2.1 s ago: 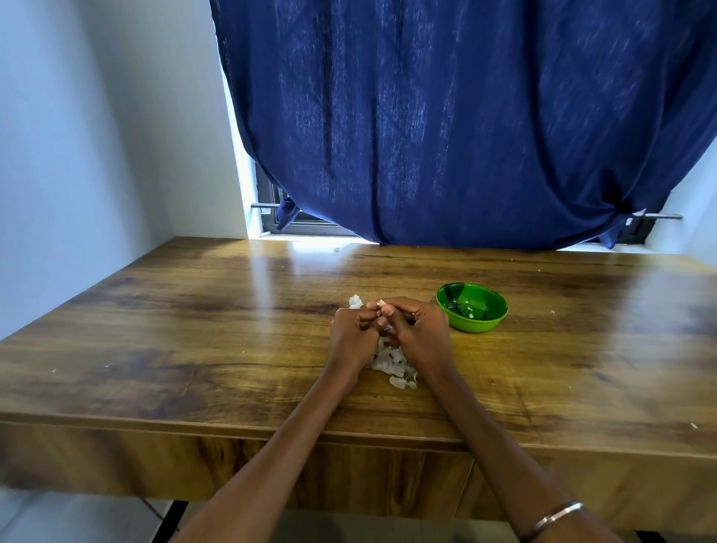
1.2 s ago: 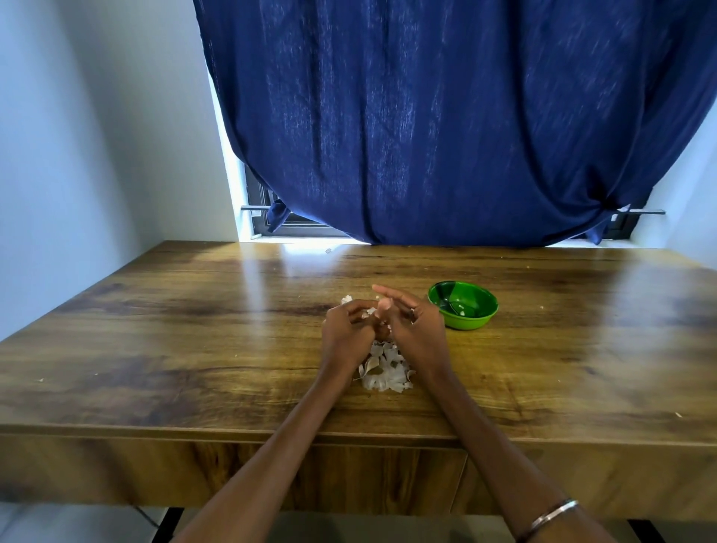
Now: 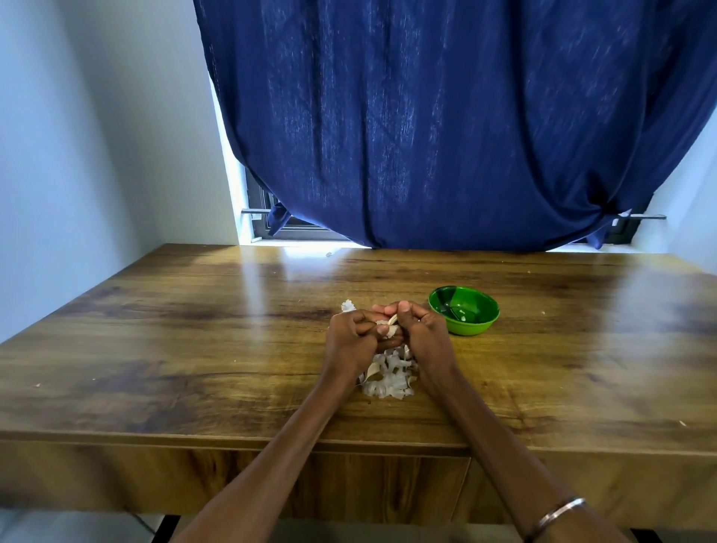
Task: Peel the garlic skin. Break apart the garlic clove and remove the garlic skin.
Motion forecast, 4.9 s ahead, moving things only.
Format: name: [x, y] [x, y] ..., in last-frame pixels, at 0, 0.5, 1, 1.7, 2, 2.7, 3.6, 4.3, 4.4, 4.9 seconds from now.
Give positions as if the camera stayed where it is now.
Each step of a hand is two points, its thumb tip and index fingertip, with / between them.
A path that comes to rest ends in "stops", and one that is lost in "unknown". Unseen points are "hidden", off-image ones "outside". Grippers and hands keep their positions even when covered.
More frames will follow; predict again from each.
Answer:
garlic bulb piece with stem: [389, 328] [381, 319] [355, 303] [324, 294] hidden hidden [304, 318] stops
small garlic clove: hidden hidden hidden hidden [391, 324] [391, 324] [387, 316] [392, 317] [388, 317] [377, 313]
left hand: [383, 331]/[389, 322] [372, 323]/[384, 322] [353, 303]/[356, 302] [327, 307]/[331, 297] [330, 315]/[324, 296] [332, 297]/[345, 304] [376, 314]/[379, 316] [373, 314]/[377, 301] [379, 318]/[381, 310] [366, 310]/[371, 304]
right hand: [402, 305]/[383, 314] [399, 307]/[384, 308] [368, 302]/[370, 279] [360, 277]/[354, 276] [377, 287]/[361, 273] [408, 317]/[391, 304] [388, 318]/[387, 311] [393, 322]/[392, 308] [386, 320]/[387, 306] [388, 306]/[379, 303]

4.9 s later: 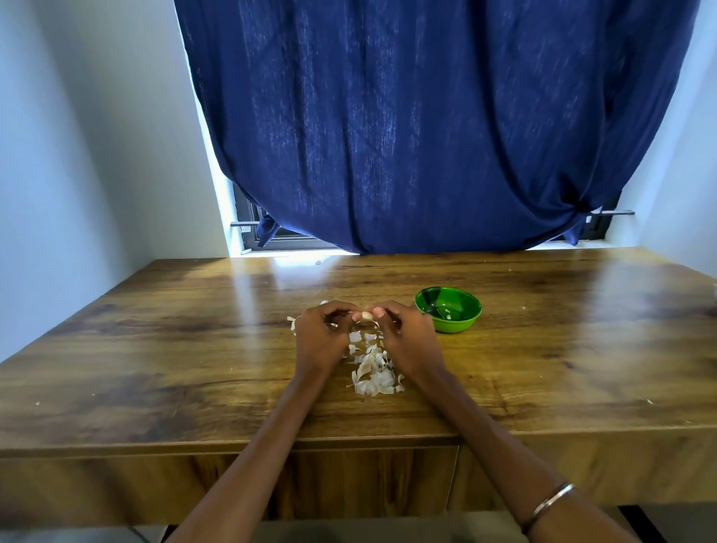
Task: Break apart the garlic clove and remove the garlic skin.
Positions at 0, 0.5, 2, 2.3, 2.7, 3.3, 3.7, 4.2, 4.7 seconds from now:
left hand: [356, 313]/[360, 307] [362, 318]/[356, 318] [353, 308]/[361, 300] [355, 307]/[356, 304] [361, 309]/[350, 299] [365, 307]/[365, 294] [366, 315]/[361, 314] [361, 317]/[368, 325] [360, 316]/[366, 325]
right hand: [376, 308]/[368, 306] [364, 325]/[361, 317] [376, 305]/[365, 331] [365, 315]/[361, 306] [368, 320]/[366, 312] [375, 315]/[368, 315] [373, 321]/[361, 318] [374, 324]/[364, 328] [373, 322]/[367, 333]

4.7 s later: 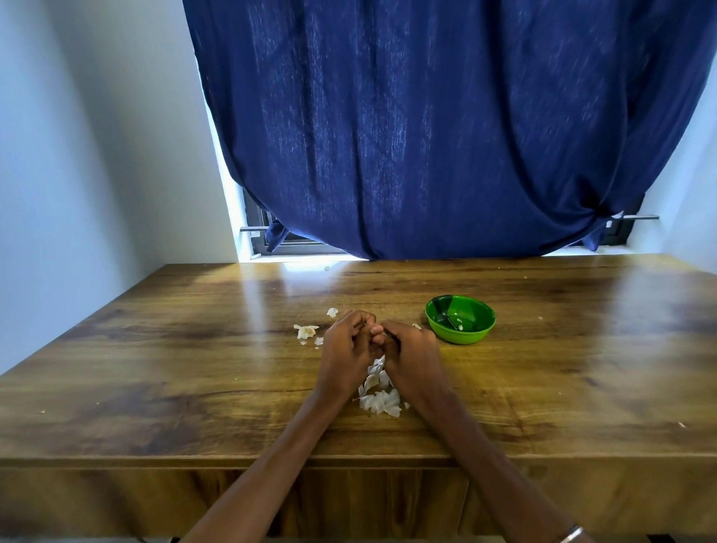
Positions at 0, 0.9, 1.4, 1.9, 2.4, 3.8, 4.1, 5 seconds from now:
left hand: [368, 325]/[373, 335] [375, 328]/[375, 322] [378, 335]/[370, 326] [373, 331]/[381, 328] [377, 338]/[386, 342] [379, 337]/[389, 347] stops
right hand: [381, 332]/[375, 344] [375, 333]/[381, 327] [381, 335]/[379, 326] [379, 331]/[382, 332] [383, 328]/[386, 326] [388, 329]/[387, 330] [386, 330]/[383, 333] [388, 322]/[382, 327]

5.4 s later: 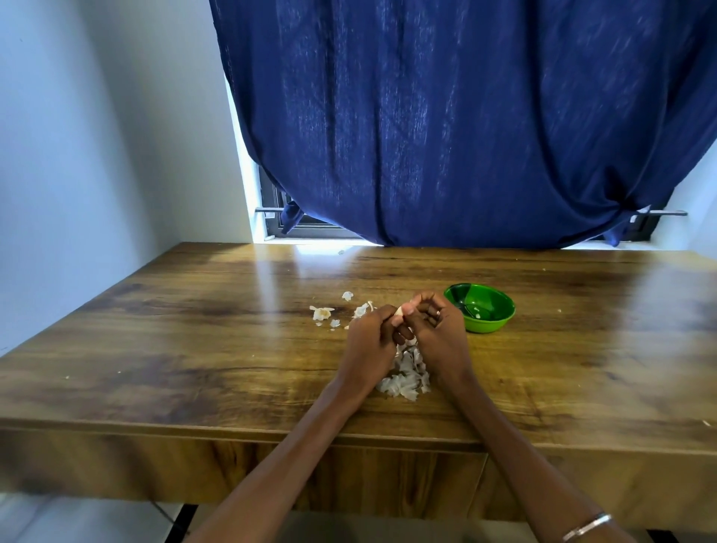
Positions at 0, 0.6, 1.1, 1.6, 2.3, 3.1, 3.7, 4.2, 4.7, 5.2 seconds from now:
small garlic clove: [399, 312] [394, 306] [399, 311] [401, 316] [396, 320] [397, 314] [384, 307] [390, 306] [394, 310] [396, 310]
left hand: [396, 317]/[403, 331] [393, 308]/[399, 298] [395, 312]/[398, 303] [398, 318]/[402, 307] [395, 329]/[400, 326] [395, 322]/[398, 317] [385, 308]/[385, 306] [392, 312]/[386, 305] [402, 319]/[390, 314] [401, 316]/[393, 313]
right hand: [406, 309]/[407, 307] [406, 311]/[400, 302] [402, 311]/[406, 299] [404, 318]/[405, 294] [404, 321]/[399, 299] [406, 315]/[400, 294] [406, 310]/[402, 299] [397, 313]/[397, 304] [392, 316]/[394, 306] [392, 317]/[393, 309]

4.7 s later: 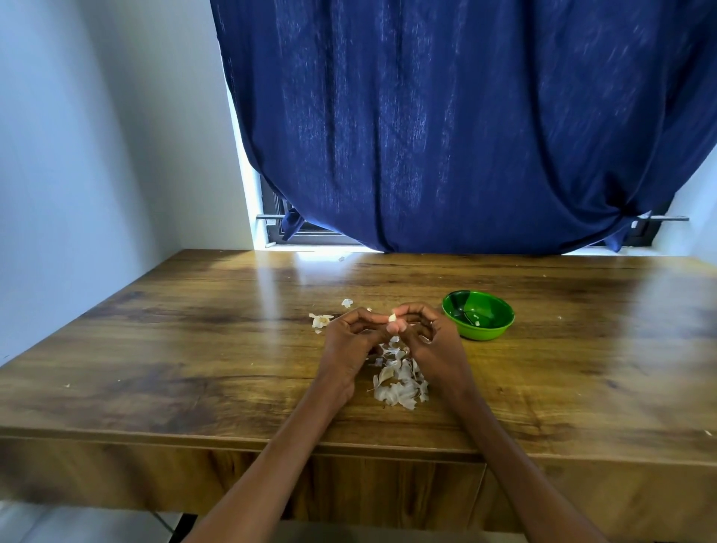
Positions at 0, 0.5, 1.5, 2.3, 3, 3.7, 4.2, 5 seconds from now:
left hand: [400, 327]/[388, 322] [399, 324]/[392, 322] [389, 320]/[386, 314] [396, 325]/[400, 318] [398, 326]/[405, 350] [394, 325]/[399, 346] [391, 322]/[395, 344] [400, 316]/[402, 320]
right hand: [391, 324]/[393, 314] [390, 326]/[392, 317] [396, 326]/[395, 316] [400, 322]/[402, 312] [400, 323]/[409, 301] [402, 320]/[407, 303] [401, 320]/[397, 305] [404, 310]/[404, 293]

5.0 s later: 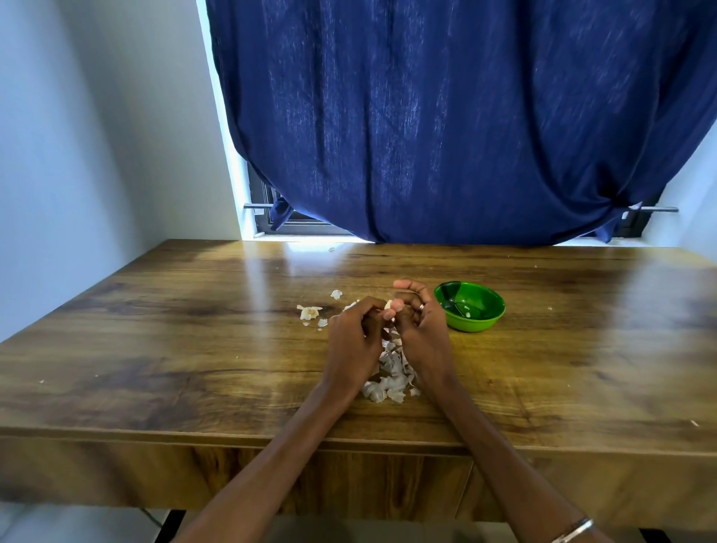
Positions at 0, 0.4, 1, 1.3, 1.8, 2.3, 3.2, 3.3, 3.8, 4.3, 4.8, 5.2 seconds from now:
small garlic clove: [389, 306] [382, 303] [382, 305] [381, 305] [375, 303] [365, 301] [383, 310] [384, 310] [384, 306] [389, 306] [387, 309] [385, 312]
left hand: [389, 307]/[391, 311] [379, 308]/[379, 300] [382, 313]/[378, 303] [378, 312]/[377, 304] [371, 306]/[372, 300] [363, 304]/[361, 297] [378, 312]/[375, 304] [379, 310]/[375, 302] [377, 302]/[371, 300] [382, 308]/[380, 300] [378, 308]/[374, 299] [377, 312]/[374, 303]
right hand: [394, 301]/[393, 284] [392, 304]/[397, 281] [384, 309]/[396, 284] [379, 308]/[395, 287] [383, 319]/[392, 294] [381, 323]/[391, 296] [388, 312]/[387, 302] [391, 311]/[387, 302] [389, 317]/[379, 302] [386, 313]/[386, 302] [383, 316]/[385, 304] [383, 317]/[384, 307]

